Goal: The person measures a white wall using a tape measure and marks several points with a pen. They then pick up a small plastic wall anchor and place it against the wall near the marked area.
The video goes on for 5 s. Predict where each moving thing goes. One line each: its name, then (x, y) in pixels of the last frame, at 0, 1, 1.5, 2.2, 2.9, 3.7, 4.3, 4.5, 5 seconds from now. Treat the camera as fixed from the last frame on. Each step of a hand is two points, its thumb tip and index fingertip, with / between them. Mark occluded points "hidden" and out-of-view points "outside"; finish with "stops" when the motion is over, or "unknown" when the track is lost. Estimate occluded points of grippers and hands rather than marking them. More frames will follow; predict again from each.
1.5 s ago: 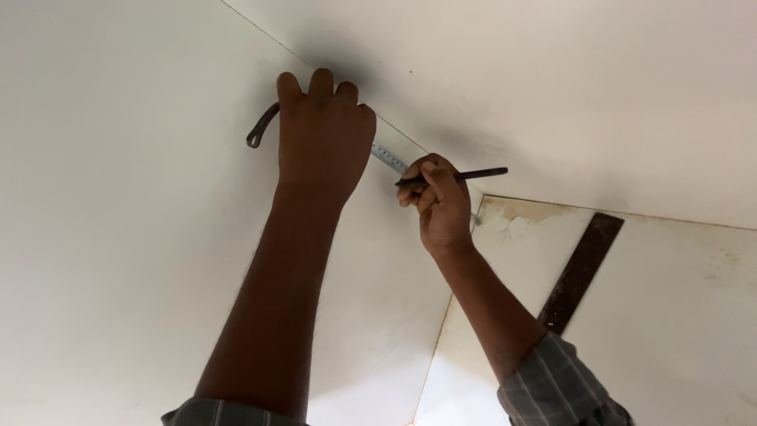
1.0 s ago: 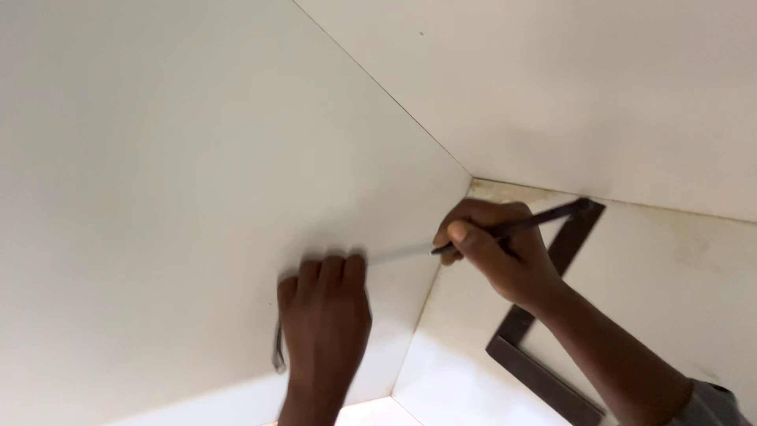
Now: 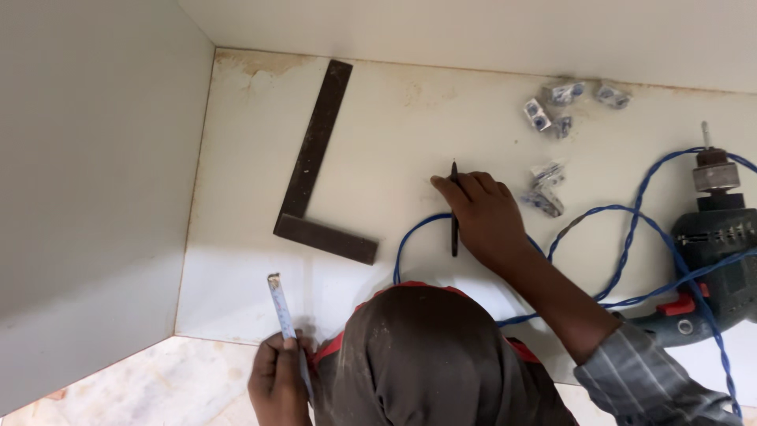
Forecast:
red tape measure: (290, 341) (305, 187) stops
black pen: (454, 208) (421, 237) (504, 146) stops
small blue and silver bracket: (544, 199) (544, 199) (552, 163) (412, 219) (298, 230) (277, 265) (269, 239) (270, 231) (267, 224)
clear plastic hardware packet: (544, 199) (544, 199) (552, 163) (412, 219) (298, 230) (277, 265) (269, 239) (269, 235) (267, 228)
left hand: (288, 341)/(299, 338) (268, 332)/(240, 315) (285, 393)/(285, 381) (413, 375)/(364, 308) (264, 295)/(282, 269) (182, 337)/(199, 314) (163, 335)/(191, 324) (184, 329)/(197, 318) (218, 330)/(192, 299)
right hand: (462, 206)/(438, 179) (447, 219)/(424, 185) (585, 171)/(574, 157) (455, 245)/(442, 231) (281, 272)/(285, 256) (229, 349)/(211, 307) (234, 273)/(242, 270) (228, 270)/(235, 263) (235, 262)/(238, 248)

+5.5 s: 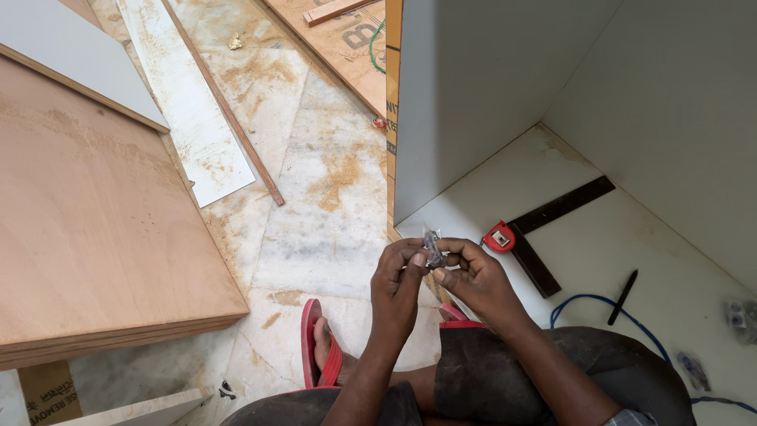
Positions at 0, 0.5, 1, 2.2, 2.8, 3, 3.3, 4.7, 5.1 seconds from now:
small blue and silver bracket: (432, 250) (432, 250) (413, 248) (408, 252) (423, 260) (416, 262) (421, 265) (424, 262) (432, 266)
clear plastic hardware packet: (432, 248) (430, 250) (413, 249) (406, 253) (424, 259) (414, 260) (417, 264) (414, 264) (422, 267)
left hand: (425, 258)/(430, 254) (429, 262)/(419, 233) (415, 258)/(400, 239) (412, 257)/(406, 238) (426, 271)/(417, 244) (424, 272)/(411, 241) (425, 276)/(411, 241) (420, 273)/(418, 252) (427, 276)/(425, 257)
right hand: (442, 267)/(437, 252) (459, 247)/(441, 263) (435, 266)/(438, 240) (429, 271)/(431, 256) (462, 243)/(458, 243) (453, 256)/(449, 238) (437, 261)/(441, 243) (443, 264)/(441, 255) (455, 259)/(447, 258)

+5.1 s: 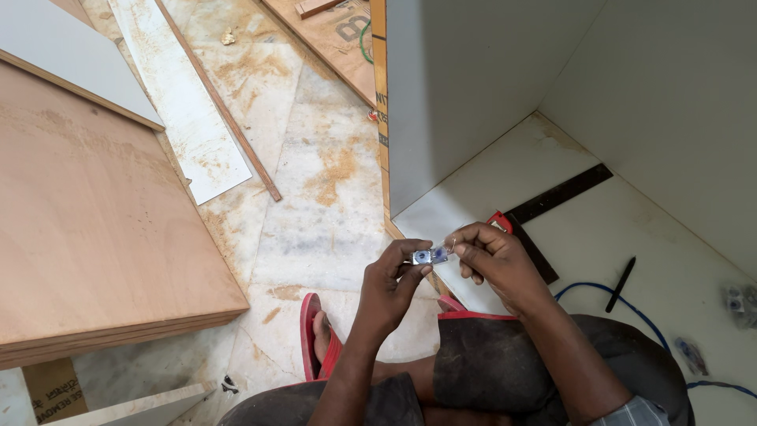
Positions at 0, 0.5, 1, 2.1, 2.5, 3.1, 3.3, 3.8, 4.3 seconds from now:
small blue and silver bracket: (434, 254) (444, 258) (501, 208) (478, 110) (543, 53) outside outside outside outside
clear plastic hardware packet: (425, 256) (425, 260) (477, 244) (561, 240) stops
left hand: (429, 265)/(428, 246) (426, 269)/(423, 248) (475, 252)/(473, 232) (477, 111)/(477, 99) (534, 57)/(540, 47) outside outside outside outside
right hand: (457, 248)/(450, 247) (461, 253)/(460, 247) (518, 208)/(504, 196) (481, 126)/(488, 103) (529, 68)/(542, 59) outside outside (572, 24)/outside (568, 31)/outside

